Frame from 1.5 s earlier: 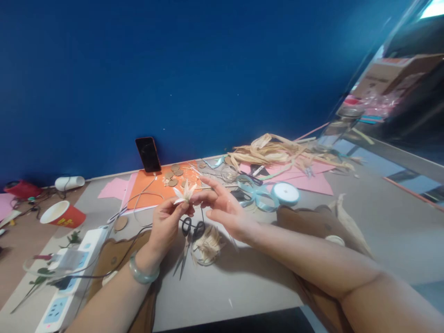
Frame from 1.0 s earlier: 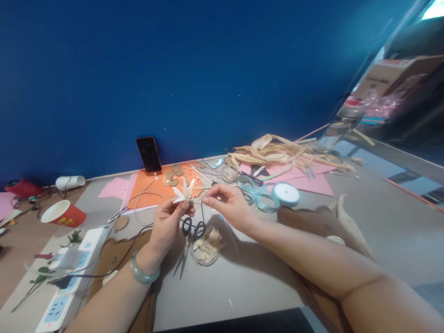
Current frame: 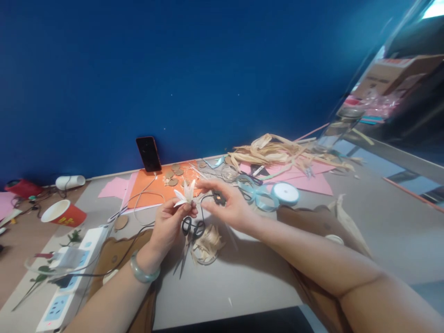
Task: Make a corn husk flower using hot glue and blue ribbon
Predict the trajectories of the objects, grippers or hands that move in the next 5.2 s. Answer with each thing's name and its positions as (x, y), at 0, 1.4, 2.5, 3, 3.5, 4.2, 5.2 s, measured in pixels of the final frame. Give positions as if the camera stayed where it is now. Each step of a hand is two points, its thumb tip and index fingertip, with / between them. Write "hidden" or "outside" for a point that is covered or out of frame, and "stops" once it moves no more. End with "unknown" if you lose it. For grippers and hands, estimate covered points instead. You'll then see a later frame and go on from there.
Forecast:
corn husk flower on a thin stem: (187, 197) (191, 199) (182, 194) (178, 190) stops
left hand: (193, 203)/(191, 208) (195, 207)/(191, 215) (187, 203)/(183, 205) (184, 200)/(181, 201) stops
right hand: (204, 200)/(202, 196) (196, 210)/(198, 211) (201, 205)/(204, 206) (202, 213)/(206, 216) (191, 259)/(197, 260) (194, 264)/(203, 266) (197, 220)/(199, 225)

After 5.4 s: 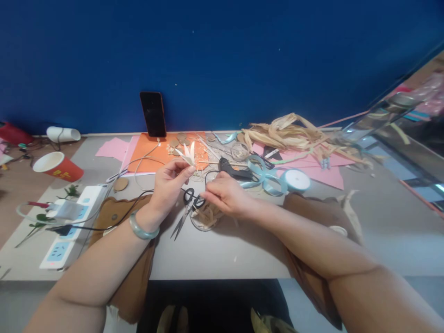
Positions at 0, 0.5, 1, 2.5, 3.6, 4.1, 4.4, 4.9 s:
corn husk flower on a thin stem: (188, 156) (186, 155) (186, 155) (189, 158) (194, 162) (201, 171) (205, 180) (207, 184)
small corn husk petal: hidden hidden (195, 203) (208, 190) (216, 165) (220, 166) (219, 170) (216, 175)
left hand: (195, 168)/(190, 170) (192, 166)/(187, 168) (192, 166)/(188, 169) (195, 170)/(189, 171) (200, 174)/(195, 174) (207, 180)/(204, 182) (208, 184)/(205, 184) (204, 189)/(203, 189)
right hand: (201, 194)/(211, 201) (194, 217)/(202, 210) (199, 203)/(199, 205) (208, 186)/(209, 186) (216, 167)/(219, 167) (221, 163)/(226, 166) (222, 168)/(226, 170) (222, 172)/(223, 174)

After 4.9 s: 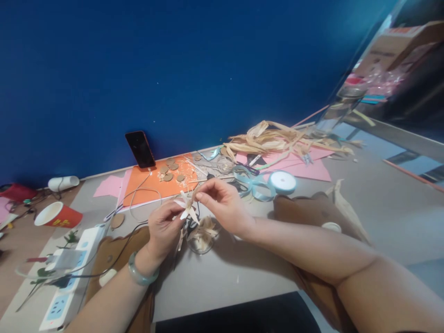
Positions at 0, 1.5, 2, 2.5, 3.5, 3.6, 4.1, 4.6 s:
corn husk flower on a thin stem: (188, 207) (185, 211) (184, 208) (183, 207) (180, 211) (178, 211) (182, 205) (183, 205)
right hand: (196, 194)/(199, 195) (195, 201)/(199, 203) (195, 201)/(200, 202) (194, 207)/(198, 203) (195, 202)/(200, 201) stops

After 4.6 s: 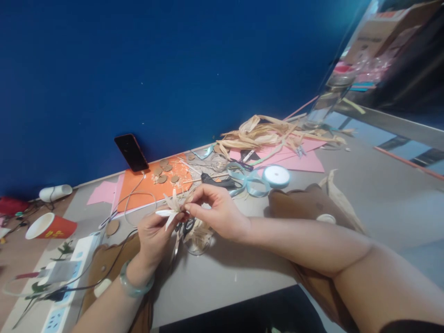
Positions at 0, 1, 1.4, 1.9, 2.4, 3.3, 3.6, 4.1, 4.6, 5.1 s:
corn husk flower on a thin stem: (173, 208) (174, 208) (173, 207) (168, 194) (162, 190) (153, 187) (154, 188) (155, 189) (158, 191) (159, 191)
black hot glue gun with long glue stick: (215, 181) (215, 181) (215, 181) (215, 181) (210, 185) (206, 173) (206, 161) (189, 195) (187, 198) (186, 199)
left hand: (182, 216)/(182, 216) (183, 217)/(180, 215) (183, 217)/(180, 216) (175, 203)/(172, 204) (169, 199)/(166, 201) (160, 193)/(161, 194) (161, 193)/(162, 194) (163, 195)/(163, 198) (165, 198)/(164, 203) (165, 198)/(163, 204)
right hand: (185, 205)/(191, 206) (184, 207)/(190, 207) (183, 206)/(189, 205) (201, 180)/(203, 180) (220, 189)/(218, 182) (215, 176)/(208, 172) (200, 172)/(202, 168) (186, 205)/(193, 204) (185, 207)/(198, 207) (185, 207)/(197, 209)

